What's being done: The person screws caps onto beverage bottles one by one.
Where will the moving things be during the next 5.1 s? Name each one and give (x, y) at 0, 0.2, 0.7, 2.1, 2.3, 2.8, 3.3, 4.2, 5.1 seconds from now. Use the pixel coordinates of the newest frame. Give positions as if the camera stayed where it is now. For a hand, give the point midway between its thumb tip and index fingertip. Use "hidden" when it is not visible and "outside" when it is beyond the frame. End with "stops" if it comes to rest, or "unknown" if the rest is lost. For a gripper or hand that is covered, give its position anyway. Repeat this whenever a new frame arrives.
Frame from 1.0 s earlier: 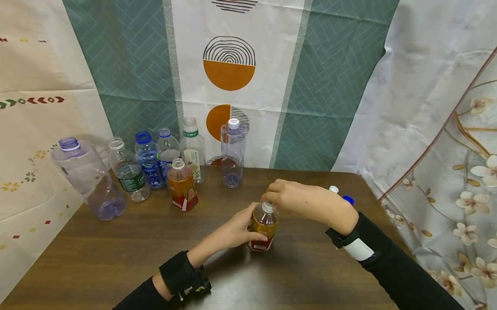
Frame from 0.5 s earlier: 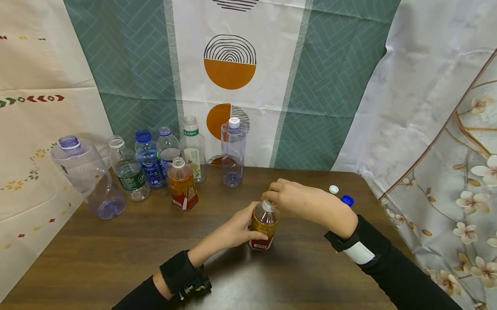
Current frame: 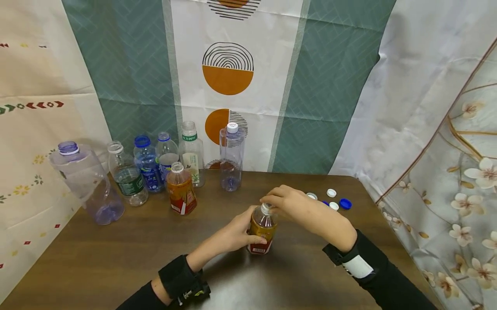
small yellow tea bottle with red label: (262, 232) (263, 230) (263, 230) (267, 174) (266, 170) (263, 169) stops
white bottle cap: (266, 208) (268, 206) (268, 205) (270, 152) (269, 148) stops
left hand: (264, 224) (264, 225) (263, 225) (267, 168) (265, 164) (263, 163) (260, 172) (222, 186) (171, 184)
right hand: (265, 209) (270, 207) (284, 226) (286, 227) (285, 228) (285, 229) (284, 229) stops

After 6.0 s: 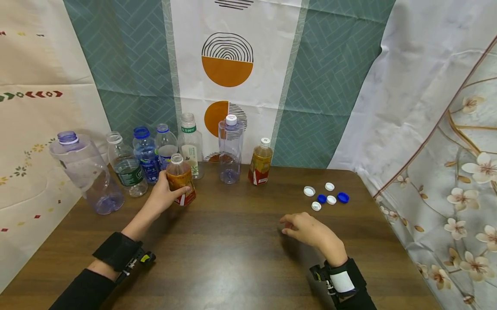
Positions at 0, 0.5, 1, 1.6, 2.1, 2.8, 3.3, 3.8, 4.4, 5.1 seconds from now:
small orange tea bottle with red label: (180, 181) (198, 183) (238, 202) (257, 219) stops
white bottle cap: (316, 206) (316, 206) (316, 206) (316, 206) (316, 206) hidden hidden (315, 207) (303, 202) (286, 185)
left hand: (176, 179) (194, 179) (235, 199) (254, 216) (257, 212) stops
right hand: (279, 229) (279, 229) (279, 229) (280, 230) (281, 230) (296, 205) (311, 206) (315, 208) (302, 203) (281, 187)

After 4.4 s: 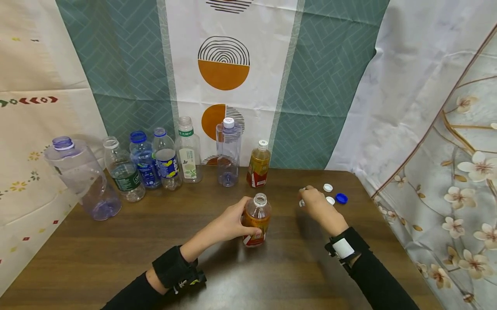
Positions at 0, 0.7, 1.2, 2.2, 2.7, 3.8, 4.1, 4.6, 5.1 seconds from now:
white bottle cap: (301, 203) (284, 187) (269, 189) (260, 197) stops
right hand: (301, 204) (279, 189) (266, 191) (259, 200) stops

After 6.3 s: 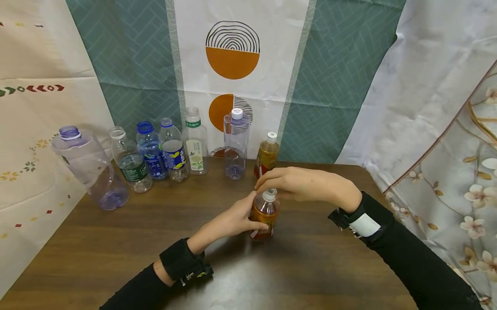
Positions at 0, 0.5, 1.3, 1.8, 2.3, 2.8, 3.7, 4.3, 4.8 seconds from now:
right hand: (265, 197) (264, 197) (267, 199) (265, 198) (267, 200) (267, 199) (266, 198) (272, 198) (281, 214)

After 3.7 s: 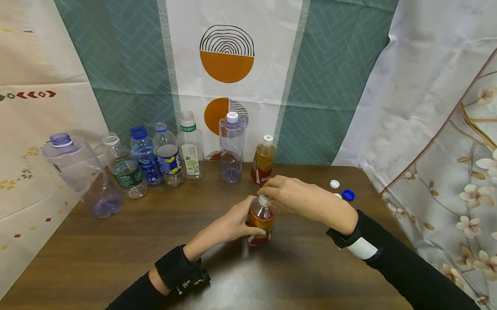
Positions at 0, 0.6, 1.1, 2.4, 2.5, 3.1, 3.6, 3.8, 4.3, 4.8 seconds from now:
small orange tea bottle with red label: (261, 222) (261, 222) (261, 223) (262, 222) (262, 219) (256, 182) (262, 178) stops
white bottle cap: (264, 200) (266, 199) (267, 198) (267, 197) (266, 195) (259, 159) (264, 155) stops
left hand: (262, 216) (263, 218) (262, 219) (262, 217) (262, 215) (256, 178) (262, 173) (261, 173) (256, 180) (228, 198)
right hand: (262, 202) (268, 202) (279, 217) (297, 223) stops

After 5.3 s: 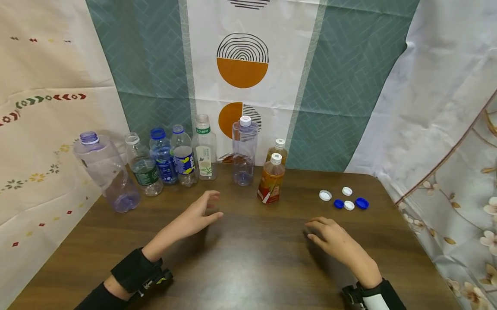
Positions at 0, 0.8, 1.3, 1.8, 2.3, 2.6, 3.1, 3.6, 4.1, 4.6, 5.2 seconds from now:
large clear purple bottle: (106, 172) (106, 172) (106, 172) (106, 172) (111, 172) (113, 174) (156, 182) (217, 194) (246, 203) stops
left hand: (217, 202) (124, 195) (88, 187) (104, 172) (109, 171) (114, 173) (157, 180) (218, 194) (245, 200) stops
right hand: (305, 231) (307, 230) (308, 231) (308, 232) (307, 232) (308, 232) (308, 233) (306, 233) (306, 234) (310, 226) (352, 206)

